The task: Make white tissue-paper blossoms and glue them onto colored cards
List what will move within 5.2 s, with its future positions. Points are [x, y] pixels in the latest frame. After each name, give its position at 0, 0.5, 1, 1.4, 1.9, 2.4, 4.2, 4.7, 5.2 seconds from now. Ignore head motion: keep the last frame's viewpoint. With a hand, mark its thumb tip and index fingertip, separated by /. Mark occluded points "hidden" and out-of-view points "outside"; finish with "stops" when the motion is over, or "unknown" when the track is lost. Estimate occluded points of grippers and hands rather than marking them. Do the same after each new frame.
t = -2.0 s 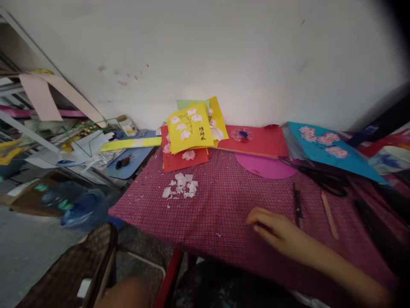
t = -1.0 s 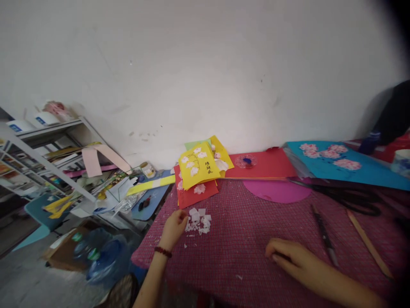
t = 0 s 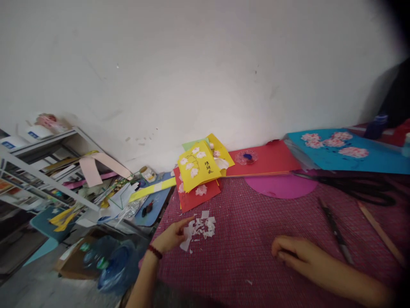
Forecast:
stack of white tissue-paper squares: [188, 233] [183, 228] [219, 239] [229, 218] [221, 219] [211, 215] hidden [226, 209] [226, 212]
left hand: [183, 239]/[195, 218] [182, 227]/[183, 227] [218, 237]/[217, 236] [188, 219]/[195, 212] [183, 216]/[179, 220] [187, 219]/[192, 215] [211, 212]/[209, 213] [212, 213]/[212, 213] [211, 211]/[207, 213]
right hand: [280, 255]/[278, 262] [282, 255]/[279, 262] [221, 249]/[218, 215] [226, 222]/[229, 220] [220, 225]/[220, 220] [207, 219]/[210, 215] unknown

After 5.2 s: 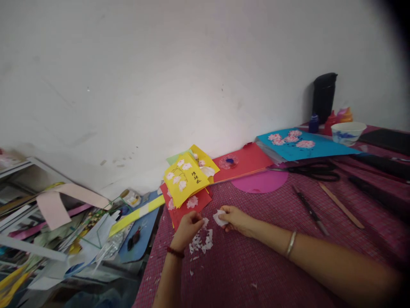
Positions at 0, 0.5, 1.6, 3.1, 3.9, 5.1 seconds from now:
left hand: [205, 221]/[201, 224] [214, 218]/[212, 214] [219, 217]/[216, 210] [204, 228]/[204, 231] [215, 217]/[213, 216] [214, 244]/[211, 231]

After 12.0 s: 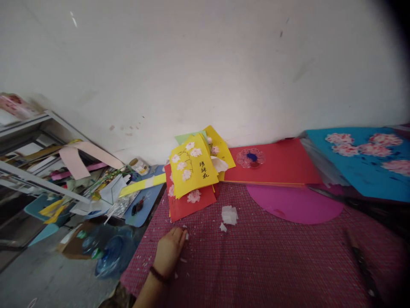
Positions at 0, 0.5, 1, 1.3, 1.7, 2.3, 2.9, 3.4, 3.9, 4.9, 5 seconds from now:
stack of white tissue-paper squares: [229, 215] [229, 215] [229, 213] [230, 219] [240, 236] [249, 238] [251, 236] [254, 238] stops
pile of white tissue-paper scraps: [181, 239] [167, 239] [162, 283] stops
single white tissue-paper square: hidden hidden hidden hidden hidden hidden hidden [256, 266] [257, 280] stops
left hand: [185, 232]/[183, 240] [172, 232]/[172, 231] [228, 221]/[231, 203] [237, 222]/[231, 220] [251, 246]/[240, 234] [241, 228]/[251, 236] [254, 253]/[255, 240] unknown

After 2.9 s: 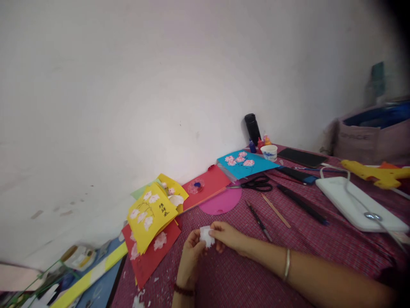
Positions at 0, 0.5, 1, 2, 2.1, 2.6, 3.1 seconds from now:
single white tissue-paper square: hidden [216, 256] [218, 265] stops

